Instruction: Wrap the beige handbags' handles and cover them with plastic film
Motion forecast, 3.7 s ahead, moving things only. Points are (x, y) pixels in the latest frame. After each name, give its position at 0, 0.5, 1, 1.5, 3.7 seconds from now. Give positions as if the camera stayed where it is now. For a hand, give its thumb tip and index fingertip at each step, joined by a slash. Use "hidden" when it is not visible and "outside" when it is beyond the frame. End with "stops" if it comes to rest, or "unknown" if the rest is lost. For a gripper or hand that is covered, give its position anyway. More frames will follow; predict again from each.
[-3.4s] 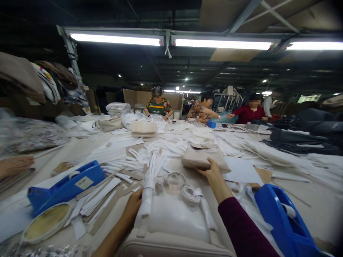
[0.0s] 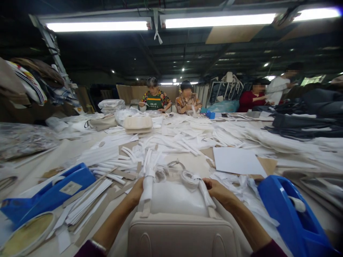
beige handbag with wrapped handles: (180, 218) (181, 218) (180, 224) (181, 231) (179, 229)
right hand: (202, 195)/(198, 189) (198, 184)/(201, 185) (207, 180)/(207, 176) (215, 207)/(204, 192) (217, 211)/(208, 206)

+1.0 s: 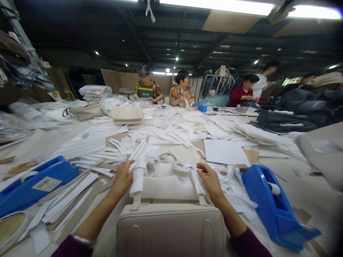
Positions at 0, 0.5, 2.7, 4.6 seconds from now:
beige handbag with wrapped handles: (170, 213) (172, 220) stops
left hand: (136, 169)/(136, 163) (141, 194)/(137, 180) (139, 212)/(142, 198) (153, 218)/(134, 180)
right hand: (198, 171)/(198, 166) (205, 196)/(195, 182) (207, 199)/(199, 195) (248, 244)/(238, 225)

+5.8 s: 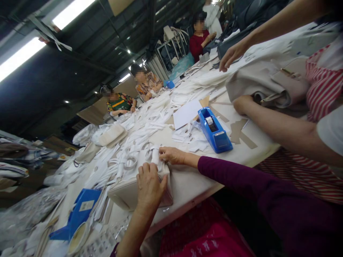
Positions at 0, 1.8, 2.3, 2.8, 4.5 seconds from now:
beige handbag with wrapped handles: (140, 182) (132, 186) (140, 191) stops
left hand: (163, 174)/(158, 172) (152, 182)/(155, 180) (98, 199)/(110, 189) (105, 204)/(115, 192) (118, 199)/(124, 193)
right hand: (165, 160)/(162, 163) (155, 182)/(153, 175) (153, 182)/(151, 174) (160, 168)/(159, 160) (150, 179)/(152, 163)

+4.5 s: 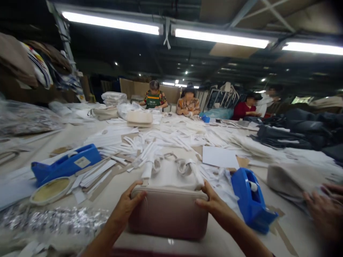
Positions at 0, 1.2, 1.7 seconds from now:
left hand: (146, 191)/(144, 186) (152, 184)/(149, 190) (149, 193)/(146, 185)
right hand: (198, 201)/(193, 182) (190, 190)/(190, 190) (190, 195)/(192, 198)

